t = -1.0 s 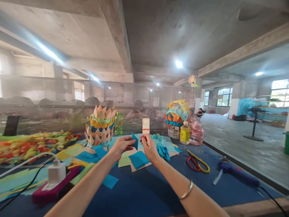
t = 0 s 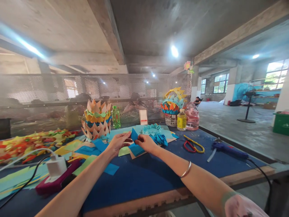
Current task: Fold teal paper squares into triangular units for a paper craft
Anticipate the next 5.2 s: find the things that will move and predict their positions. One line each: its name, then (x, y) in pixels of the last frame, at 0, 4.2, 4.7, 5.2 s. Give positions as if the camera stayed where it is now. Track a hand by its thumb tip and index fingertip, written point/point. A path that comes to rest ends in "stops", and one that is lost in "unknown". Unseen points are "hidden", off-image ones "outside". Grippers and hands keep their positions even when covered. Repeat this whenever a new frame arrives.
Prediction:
left hand: (132, 132)/(133, 132) (136, 136)/(136, 135) (137, 137)/(137, 137) (136, 138)/(137, 137)

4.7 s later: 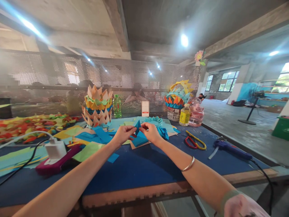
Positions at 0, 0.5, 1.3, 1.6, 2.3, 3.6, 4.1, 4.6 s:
folded teal paper square: (138, 127) (137, 127) (139, 128) (138, 127) (138, 126) (136, 130) (135, 131) (136, 133)

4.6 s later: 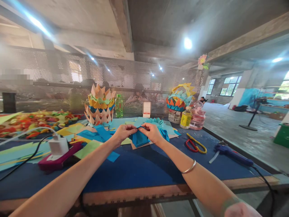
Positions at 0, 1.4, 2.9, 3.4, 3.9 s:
folded teal paper square: (138, 133) (137, 126) (137, 124) (138, 123) (141, 124)
left hand: (137, 127)/(137, 126) (132, 122)/(131, 121) (134, 124)/(134, 124) (134, 124)/(135, 124) (136, 121)/(137, 121)
right hand: (138, 127)/(137, 125) (139, 129)/(139, 127) (145, 122)/(145, 119) (141, 125)/(141, 122) (144, 123)/(144, 120)

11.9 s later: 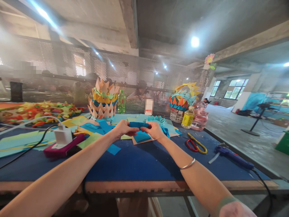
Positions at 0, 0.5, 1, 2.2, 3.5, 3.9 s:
folded teal paper square: (140, 125) (141, 125) (145, 122) (143, 141) (147, 145) (146, 145)
left hand: (137, 121)/(138, 121) (137, 123)/(137, 122) (137, 122)/(136, 122) (141, 136)/(142, 138) (136, 151)/(144, 156) (136, 153)/(143, 157)
right hand: (139, 127)/(139, 124) (142, 125)/(142, 123) (146, 123)/(145, 122) (147, 140)/(143, 136) (154, 148)/(149, 149) (149, 152)/(151, 153)

